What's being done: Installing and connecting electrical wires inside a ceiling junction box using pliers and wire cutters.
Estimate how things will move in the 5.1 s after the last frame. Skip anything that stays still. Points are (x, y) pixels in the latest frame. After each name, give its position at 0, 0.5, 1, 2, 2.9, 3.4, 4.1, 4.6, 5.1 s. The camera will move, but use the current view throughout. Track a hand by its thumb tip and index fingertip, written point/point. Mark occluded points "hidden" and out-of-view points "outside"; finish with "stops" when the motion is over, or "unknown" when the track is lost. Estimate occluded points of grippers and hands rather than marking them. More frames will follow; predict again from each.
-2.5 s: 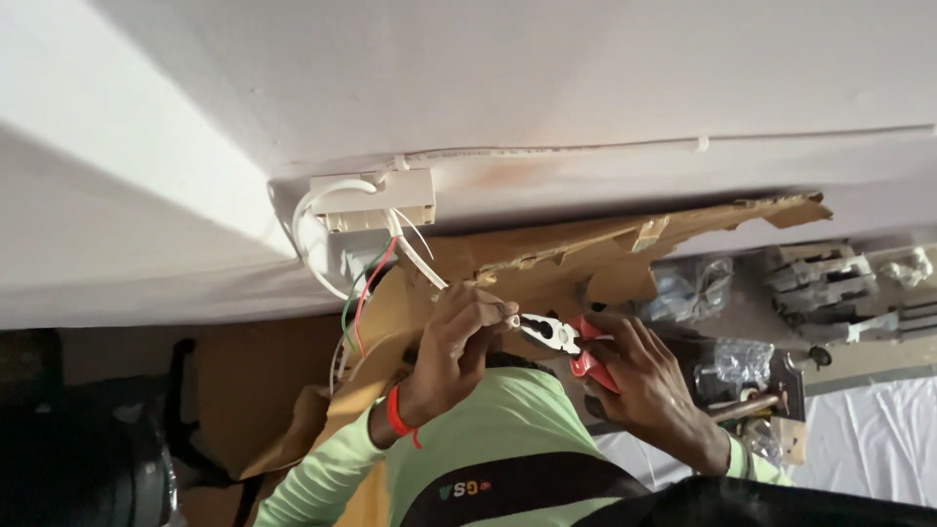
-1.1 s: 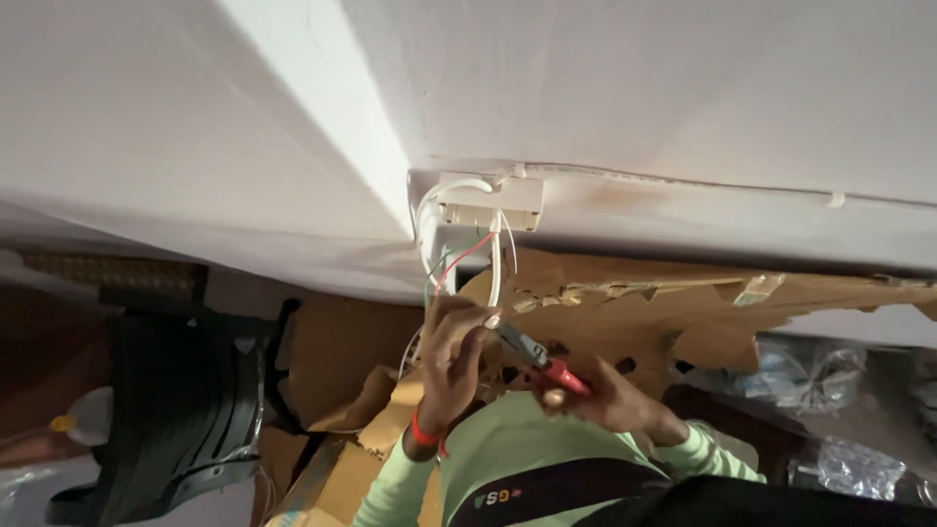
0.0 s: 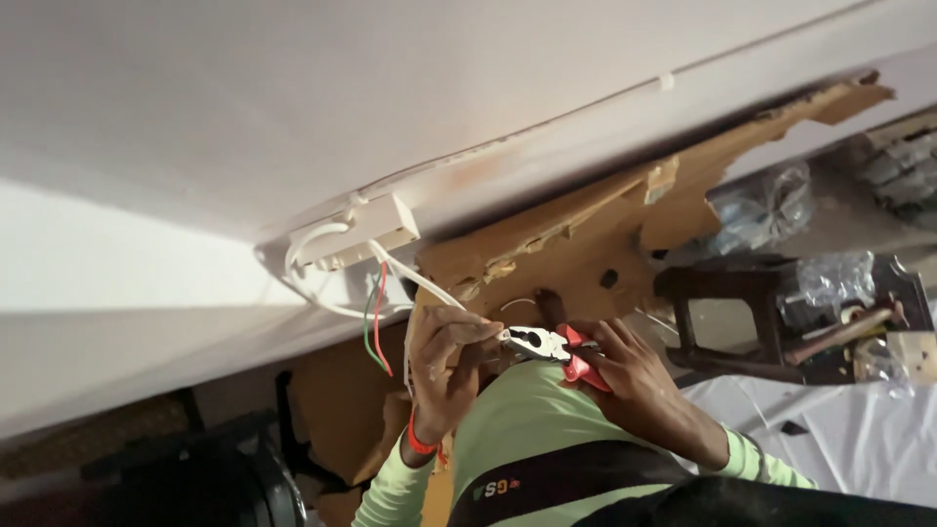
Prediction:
red-handled pliers: (565, 350) (550, 356) (535, 365) (450, 345) (477, 349) (481, 350) (468, 372) (533, 318) (541, 318)
white sheathed cable: (433, 288) (421, 290) (403, 301) (381, 301) (413, 287) (415, 285) (410, 295) (421, 294) (400, 311)
left hand: (490, 337)/(494, 326) (471, 342)/(477, 332) (448, 359)/(450, 352) (380, 364)/(373, 363) (395, 340)/(410, 339) (411, 346)/(412, 348) (405, 354)/(412, 352) (435, 351)/(443, 344) (419, 372)/(422, 366)
right hand: (575, 383)/(565, 349) (572, 391)/(553, 353) (556, 394)/(548, 368) (467, 361)/(452, 343) (488, 366)/(487, 376) (493, 377)/(478, 363) (507, 399)/(468, 383) (558, 331)/(549, 309) (572, 319)/(567, 300)

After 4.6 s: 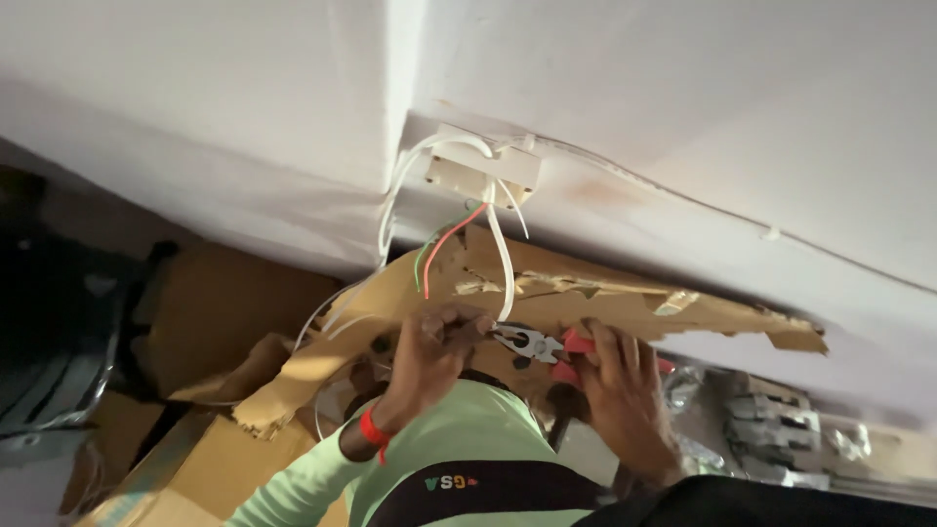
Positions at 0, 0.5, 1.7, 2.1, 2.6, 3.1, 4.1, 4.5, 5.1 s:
red-handled pliers: (559, 351) (566, 356) (534, 320) (590, 346) (603, 356) (547, 332) (554, 343) (541, 339) (601, 337)
white sheathed cable: (507, 268) (499, 269) (492, 248) (506, 255) (525, 253) (489, 255) (504, 249) (501, 249) (537, 247)
left hand: (486, 323)/(490, 322) (477, 332)/(481, 328) (453, 304)/(458, 304) (508, 306)/(513, 301) (539, 305)/(541, 301) (479, 299)/(478, 305) (511, 292)/(513, 292) (495, 298)/(491, 302) (553, 293)/(550, 293)
right hand: (575, 375)/(580, 352) (596, 372)/(602, 355) (554, 343)/(541, 308) (608, 389)/(618, 352) (600, 395)/(622, 378) (542, 367)/(559, 322) (565, 376)/(554, 368) (542, 369)/(541, 352) (609, 385)/(631, 342)

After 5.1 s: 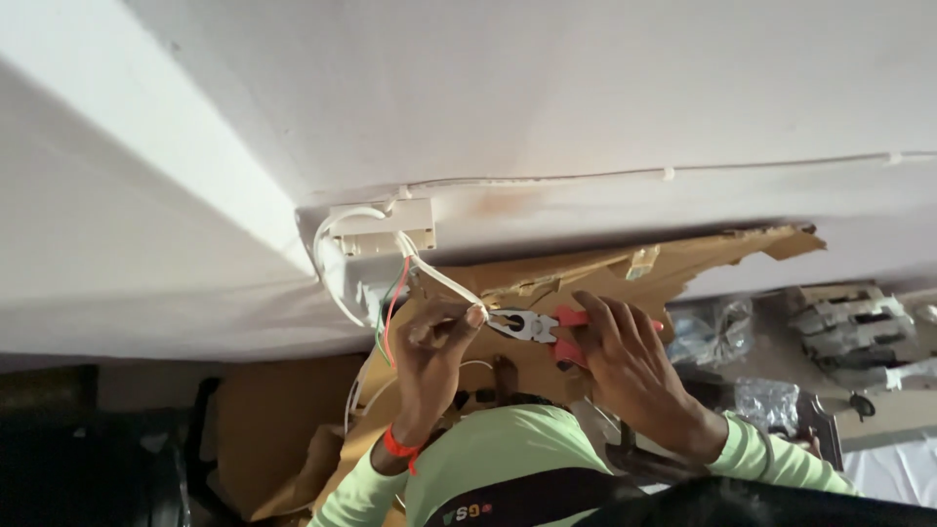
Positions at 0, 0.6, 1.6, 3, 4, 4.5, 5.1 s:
red-handled pliers: (553, 331) (533, 343) (488, 355) (485, 356) (541, 372) (529, 375) (532, 386)
white sheathed cable: (445, 281) (429, 285) (422, 287) (410, 293) (451, 281) stops
left hand: (475, 315)/(477, 315) (454, 321)/(458, 324) (420, 326)/(425, 331) (416, 327)/(423, 330) (486, 317)/(486, 319) (480, 317)/(481, 317) (481, 309)/(483, 315)
right hand: (580, 372)/(579, 324) (538, 381)/(540, 348) (498, 388)/(486, 379) (499, 384)/(483, 378) (552, 409)/(520, 374) (541, 406)/(520, 414) (533, 413)/(539, 413)

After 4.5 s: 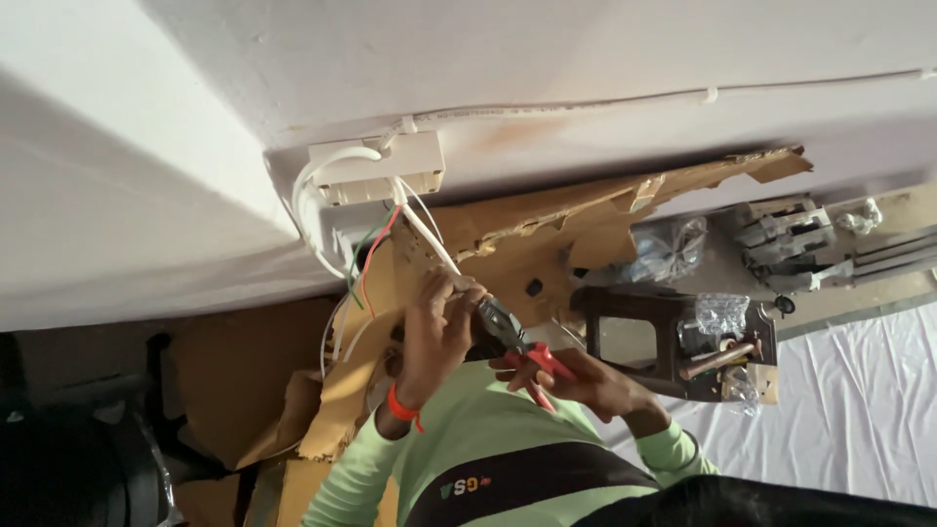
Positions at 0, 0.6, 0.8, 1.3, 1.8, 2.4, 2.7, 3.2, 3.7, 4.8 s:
red-handled pliers: (526, 348) (525, 353) (524, 348) (527, 347) (524, 338) (513, 332) (529, 333) (524, 327) (519, 338) (482, 259)
white sheathed cable: (436, 246) (440, 244) (437, 245) (441, 251) (438, 247) (422, 249) (429, 256) (423, 256) (420, 257) (414, 257)
left hand: (474, 290)/(475, 290) (474, 280)/(476, 286) (471, 276)/(475, 282) (480, 289)/(482, 289) (471, 279)/(471, 280) (461, 288)/(457, 289) (482, 319)/(480, 303) (482, 314)/(468, 308) (449, 295)/(439, 309) (459, 309)/(452, 305)
right hand: (541, 383)/(516, 388) (526, 382)/(531, 379) (523, 378)/(527, 370) (530, 375)/(511, 359) (520, 364)/(525, 345) (517, 355)/(524, 339) (537, 353)/(536, 331) (550, 350)/(542, 328) (522, 364)/(518, 332) (464, 292)/(458, 287)

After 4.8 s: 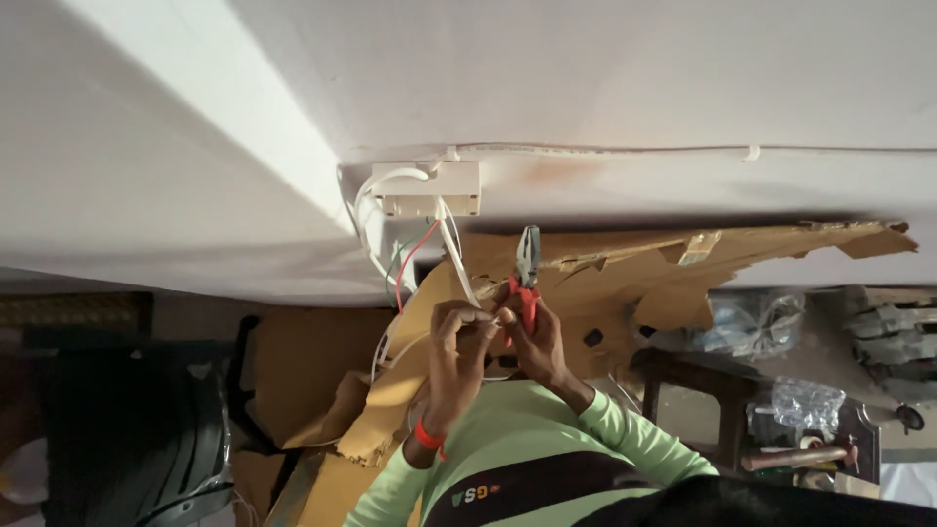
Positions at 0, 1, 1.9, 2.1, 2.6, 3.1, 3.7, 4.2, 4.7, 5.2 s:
red-handled pliers: (526, 285) (548, 368) (542, 370) (541, 366) (544, 363) (539, 348) (539, 341) (549, 343) (551, 320) (539, 358)
white sheathed cable: (461, 274) (473, 276) (474, 274) (474, 274) (484, 274) (469, 279) (472, 275) (471, 277) (474, 287) (472, 274)
left hand: (493, 325)/(487, 320) (492, 308)/(488, 312) (498, 317)/(493, 313) (499, 317)/(493, 316) (496, 316)/(497, 321) (475, 339)/(469, 325) (481, 336)/(473, 328) (493, 350)/(472, 356) (490, 366)/(470, 378) (480, 335)/(494, 307)
right hand: (504, 313)/(500, 309) (545, 396)/(542, 371) (541, 393)/(531, 383) (535, 396)/(533, 382) (545, 383)/(545, 373) (551, 369)/(547, 346) (562, 364)/(556, 342) (585, 345)/(576, 337) (579, 316)/(560, 292) (547, 388)/(544, 367)

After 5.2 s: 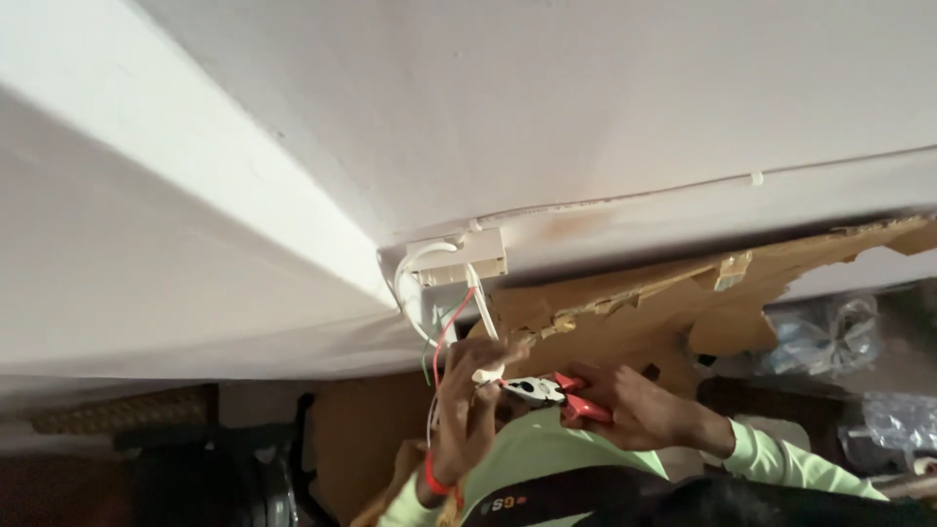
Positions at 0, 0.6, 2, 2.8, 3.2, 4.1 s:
red-handled pliers: (564, 397) (610, 354) (595, 359) (604, 352) (598, 346) (578, 312)
white sheathed cable: (488, 322) (504, 306) (502, 329) (496, 288) (492, 291) (469, 299)
left hand: (499, 376)/(510, 350) (511, 369)/(515, 325) (475, 408)/(492, 396) (519, 326)/(546, 311) (491, 337)/(497, 373) (424, 366)/(403, 388)
right hand: (575, 426)/(570, 406) (616, 357)/(608, 335) (622, 364)/(613, 351) (622, 373)/(606, 356) (622, 345)/(608, 329) (614, 302)/(589, 294)

